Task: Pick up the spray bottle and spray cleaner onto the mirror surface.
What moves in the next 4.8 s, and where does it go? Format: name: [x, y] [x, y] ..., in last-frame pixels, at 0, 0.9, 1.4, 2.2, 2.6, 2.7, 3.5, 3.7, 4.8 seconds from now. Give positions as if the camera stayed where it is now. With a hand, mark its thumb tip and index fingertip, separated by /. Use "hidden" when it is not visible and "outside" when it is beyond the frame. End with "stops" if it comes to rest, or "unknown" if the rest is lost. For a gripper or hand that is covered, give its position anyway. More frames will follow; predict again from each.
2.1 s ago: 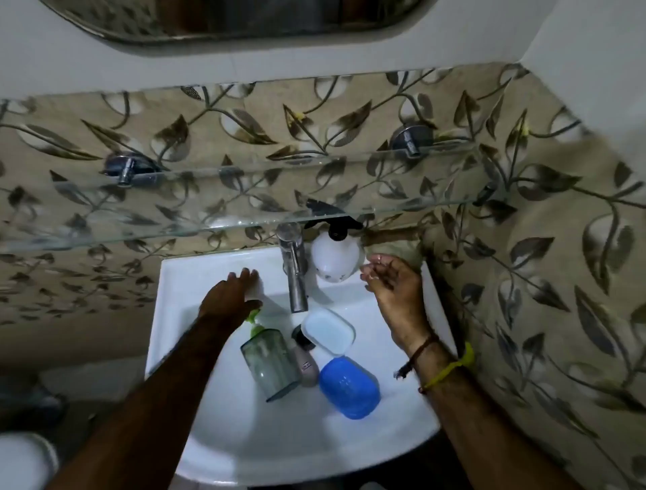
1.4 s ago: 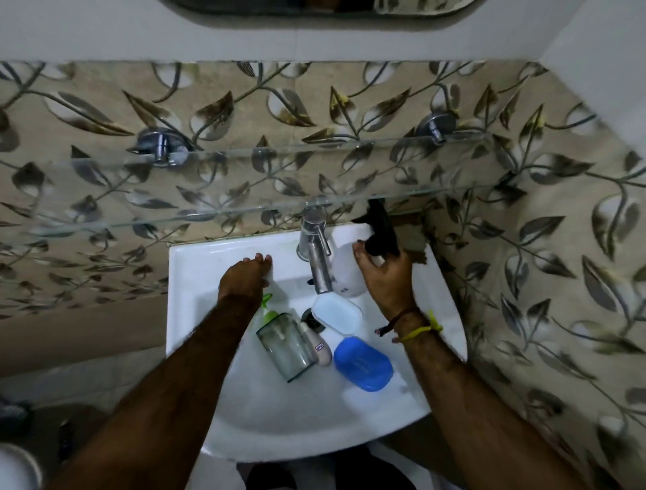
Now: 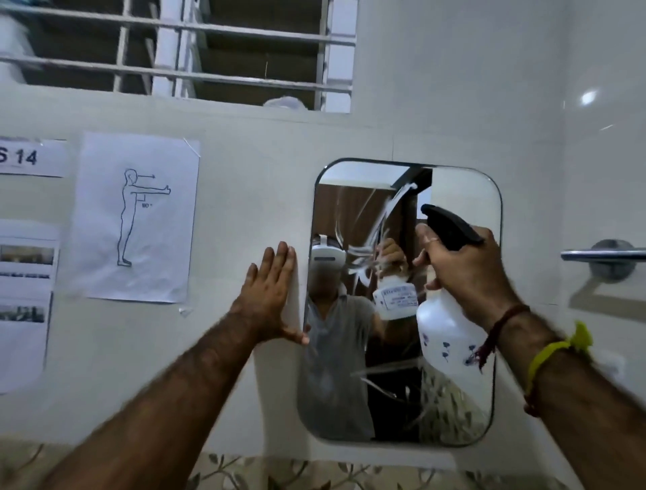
white spray bottle with black trigger: [446, 311] [457, 429] outside [456, 361] [462, 309] [467, 323] [489, 453] outside [493, 352]
left hand: [312, 341]/[289, 247] [317, 403]/[296, 308] [320, 469]/[295, 365] [357, 344]/[318, 255] [355, 345]/[320, 253] [353, 352]/[320, 257] [339, 379]/[322, 306] [334, 388]/[318, 318] [363, 345]/[345, 262]
right hand: [415, 228]/[413, 237] [411, 336]/[417, 351] [371, 455]/[390, 468] [403, 288]/[428, 313] [454, 222]/[451, 250] [457, 231]/[454, 259] [436, 357]/[451, 381] [417, 399]/[424, 397] [459, 257]/[480, 291]

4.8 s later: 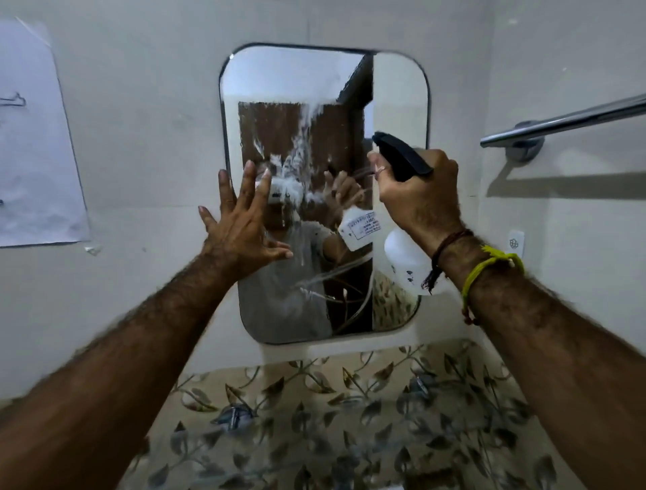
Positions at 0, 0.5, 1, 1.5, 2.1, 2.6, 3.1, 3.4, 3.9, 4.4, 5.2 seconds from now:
white spray bottle with black trigger: [409, 238] [417, 260] [424, 365] [428, 344] [426, 232] [453, 240] [444, 307] [449, 308] [464, 413] [416, 425] [413, 349]
left hand: [297, 256]/[268, 173] [300, 260]/[268, 172] [302, 308]/[275, 224] [312, 298]/[285, 215] [315, 245]/[303, 171] [326, 246]/[320, 186] [328, 259]/[324, 213] [323, 272]/[319, 231] [309, 321]/[304, 270] [280, 334]/[259, 268] [285, 327]/[249, 263]
right hand: [376, 146]/[395, 179] [378, 177]/[391, 203] [359, 307]/[373, 315] [367, 292]/[381, 301] [401, 136]/[403, 167] [442, 146]/[438, 175] [399, 231]/[406, 250] [431, 228]/[429, 245] [426, 329]/[435, 352] [371, 349]/[387, 374] [401, 272]/[402, 290]

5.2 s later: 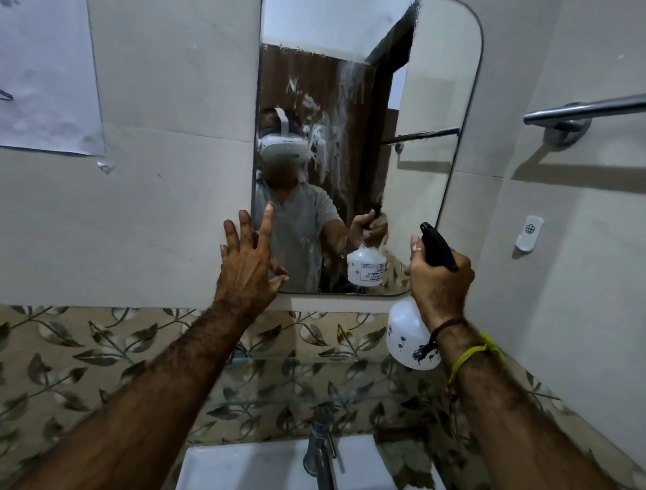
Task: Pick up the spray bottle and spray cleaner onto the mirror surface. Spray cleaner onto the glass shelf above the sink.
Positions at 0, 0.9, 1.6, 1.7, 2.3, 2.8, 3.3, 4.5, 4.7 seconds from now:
white spray bottle with black trigger: [416, 313] [403, 191] [305, 445] [274, 477] outside outside outside outside outside
left hand: [291, 276]/[266, 207] [300, 226]/[265, 145] [206, 400]/[175, 349] [192, 422]/[157, 372] [150, 443]/[131, 394] [158, 444]/[138, 393] [186, 458]/[167, 402] [290, 461]/[288, 405] [310, 455]/[307, 395]
right hand: [417, 238]/[414, 256] [384, 84]/[396, 121] [259, 368]/[269, 386] [240, 393]/[249, 411] [196, 458]/[224, 484] [216, 438]/[230, 457] [241, 435]/[250, 453] [337, 428]/[345, 452] [360, 425]/[368, 450]

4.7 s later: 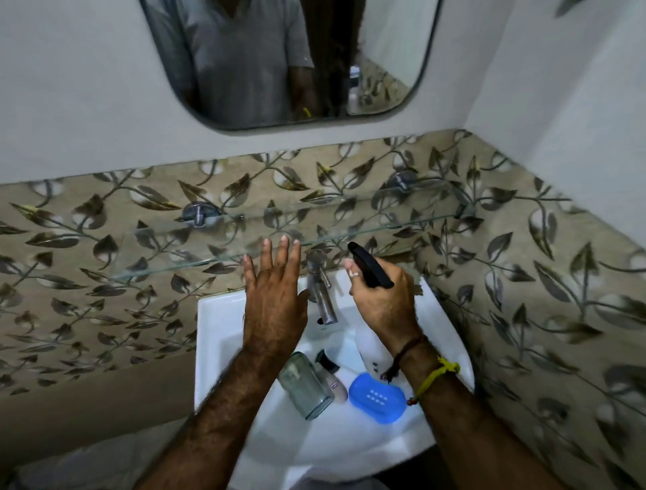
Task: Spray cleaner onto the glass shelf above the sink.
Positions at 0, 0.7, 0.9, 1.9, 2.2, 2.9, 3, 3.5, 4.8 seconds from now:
white spray bottle with black trigger: [380, 331] [423, 328] [436, 326] [468, 316] [461, 323] [414, 326] [405, 324] [369, 327] [237, 342]
left hand: [304, 291]/[291, 241] [365, 262]/[363, 219] [363, 270]/[370, 213] [362, 279]/[375, 214] [362, 278]/[376, 211] [330, 299]/[317, 239] [319, 301]/[301, 241] [277, 314]/[247, 254] [175, 310]/[112, 272]
right hand: [348, 260]/[358, 279] [410, 254]/[412, 272] [430, 252]/[430, 272] [478, 235]/[477, 250] [472, 241]/[466, 259] [405, 250]/[407, 268] [393, 249]/[394, 267] [346, 258]/[348, 275] [147, 294]/[173, 306]

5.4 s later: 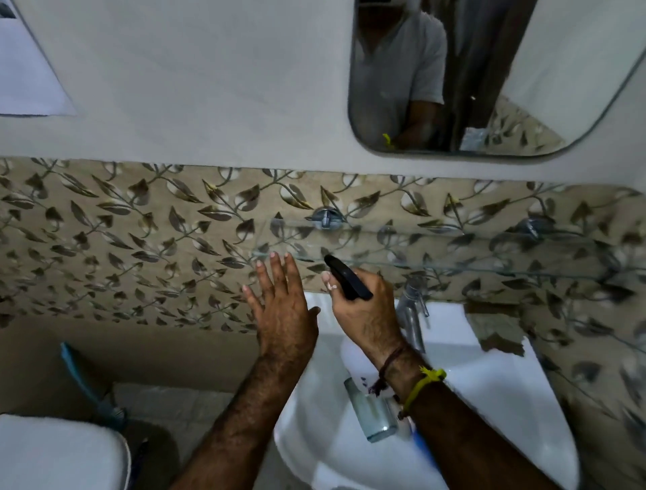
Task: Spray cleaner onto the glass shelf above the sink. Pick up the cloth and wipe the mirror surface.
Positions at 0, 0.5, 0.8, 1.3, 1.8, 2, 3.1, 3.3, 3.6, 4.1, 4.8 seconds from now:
white spray bottle with black trigger: [363, 343] [462, 372] [509, 377] [477, 309] [457, 295] [457, 298] [464, 295] stops
ragged beige and brown cloth: [495, 327] [495, 327] [495, 327] [495, 327] [495, 327] [495, 327] [495, 327] [495, 327] [508, 324] [498, 346] [463, 329]
left hand: [316, 297]/[279, 250] [392, 340]/[383, 306] [399, 344]/[392, 311] [381, 338]/[380, 309] [378, 338]/[377, 308] [378, 338]/[377, 309] [381, 334]/[374, 306] [380, 336]/[373, 311] [378, 337]/[372, 308] [379, 340]/[378, 306] [370, 301]/[380, 280]
right hand: [325, 275]/[340, 298] [455, 312]/[466, 350] [495, 328]/[513, 366] [461, 296]/[476, 311] [449, 291]/[455, 278] [443, 291]/[454, 280] [467, 332]/[488, 305] [472, 347]/[494, 320] [475, 351]/[489, 316] [493, 346]/[488, 350] [473, 315]/[443, 307]

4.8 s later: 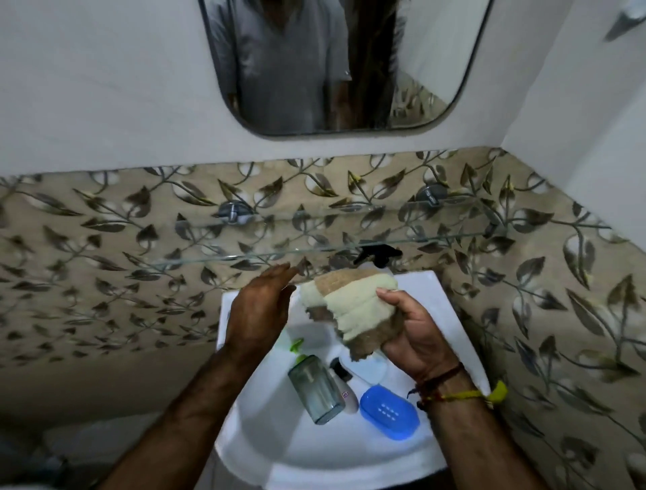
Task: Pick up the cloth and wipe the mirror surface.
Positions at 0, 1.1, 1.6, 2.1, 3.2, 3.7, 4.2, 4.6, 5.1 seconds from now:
ragged beige and brown cloth: [353, 306] outside outside outside outside outside outside outside outside
left hand: [288, 291]/[295, 268] outside outside outside outside outside outside outside outside
right hand: [372, 289]/[352, 285] outside outside outside outside outside outside outside outside

